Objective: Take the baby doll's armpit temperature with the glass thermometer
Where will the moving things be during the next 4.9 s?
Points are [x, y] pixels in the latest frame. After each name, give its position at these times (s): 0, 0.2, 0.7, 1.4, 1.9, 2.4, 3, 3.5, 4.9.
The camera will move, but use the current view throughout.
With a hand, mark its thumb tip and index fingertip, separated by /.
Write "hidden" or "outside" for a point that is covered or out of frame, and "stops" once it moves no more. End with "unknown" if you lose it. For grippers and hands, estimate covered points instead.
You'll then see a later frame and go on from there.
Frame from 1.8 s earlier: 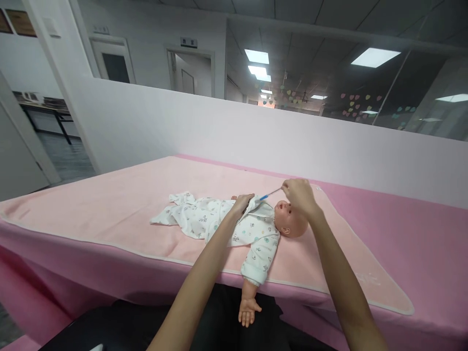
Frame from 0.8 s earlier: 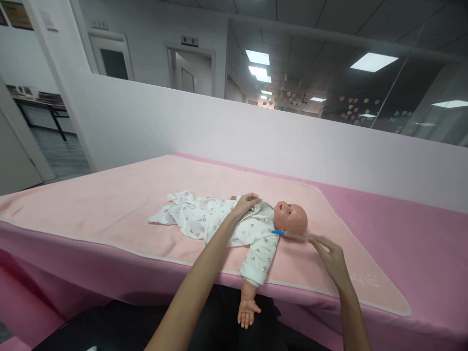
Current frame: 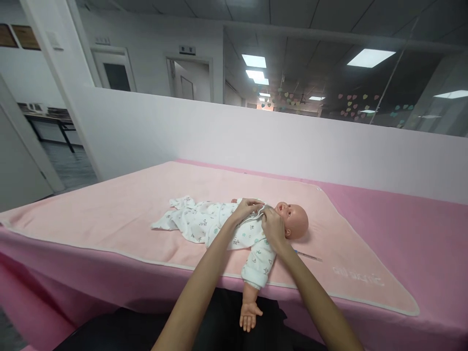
left hand: [263, 206]/[265, 206] [264, 209]/[265, 208] [265, 211]/[266, 210] [265, 213]/[267, 213] [264, 213]/[266, 214] [264, 212]/[264, 211] [265, 213]/[267, 210] [265, 215]/[267, 212] [245, 216]/[250, 209]
right hand: [266, 215]/[259, 215] [266, 215]/[259, 214] [268, 214]/[263, 210] [269, 214]/[264, 213] [269, 215]/[264, 215] [266, 215]/[262, 211] [264, 215]/[264, 215] [265, 216]/[264, 215] [253, 213]/[249, 213]

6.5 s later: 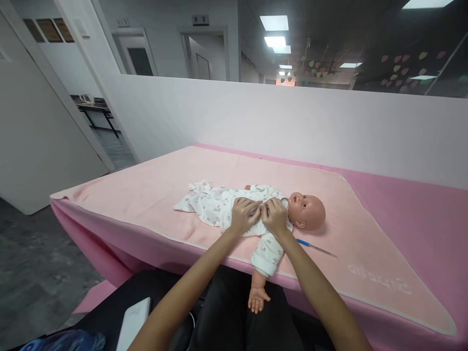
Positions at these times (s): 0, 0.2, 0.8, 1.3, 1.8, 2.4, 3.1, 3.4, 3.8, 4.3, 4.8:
left hand: [260, 207]/[262, 206] [259, 208]/[259, 209] [256, 207]/[260, 206] [259, 207]/[260, 208] [256, 211]/[259, 205] [242, 206]/[248, 204] [238, 206]/[245, 198] [245, 208]/[248, 202] [247, 208]/[248, 206] [244, 209]/[249, 205] [243, 210]/[248, 203]
right hand: [266, 206]/[264, 210] [265, 206]/[264, 211] [265, 205]/[263, 208] [265, 204]/[261, 207] [267, 204]/[262, 205] [251, 209]/[247, 209] [252, 209]/[249, 208] [253, 207]/[250, 206] stops

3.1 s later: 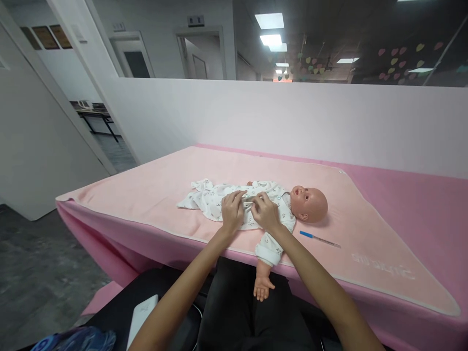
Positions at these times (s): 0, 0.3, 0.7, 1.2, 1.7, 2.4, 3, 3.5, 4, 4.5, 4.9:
left hand: [241, 201]/[247, 193] [248, 202]/[250, 197] [249, 203]/[251, 201] [247, 204]/[251, 200] [246, 205]/[250, 198] [248, 203]/[250, 201] [251, 207]/[252, 207] [250, 204]/[250, 204] [249, 205]/[249, 204] [235, 200]/[237, 197] [237, 197]/[235, 191]
right hand: [255, 204]/[252, 203] [255, 201]/[252, 200] [256, 201]/[253, 201] [256, 200]/[253, 198] [256, 200]/[253, 198] [256, 200]/[254, 201] [257, 200]/[255, 202] [258, 199]/[256, 202] [258, 199]/[256, 202] [260, 199]/[260, 202] [260, 199]/[261, 202]

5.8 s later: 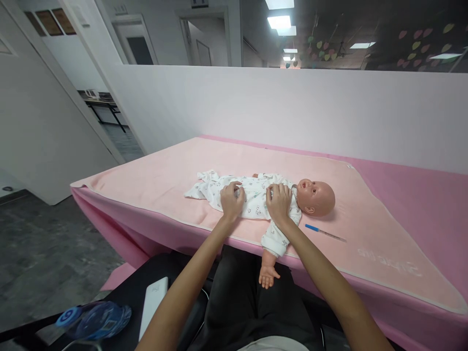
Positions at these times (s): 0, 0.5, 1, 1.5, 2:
left hand: [241, 189]/[242, 185] [239, 188]/[239, 181] [249, 192]/[252, 188] [252, 194]/[253, 199] [229, 280]/[233, 291]

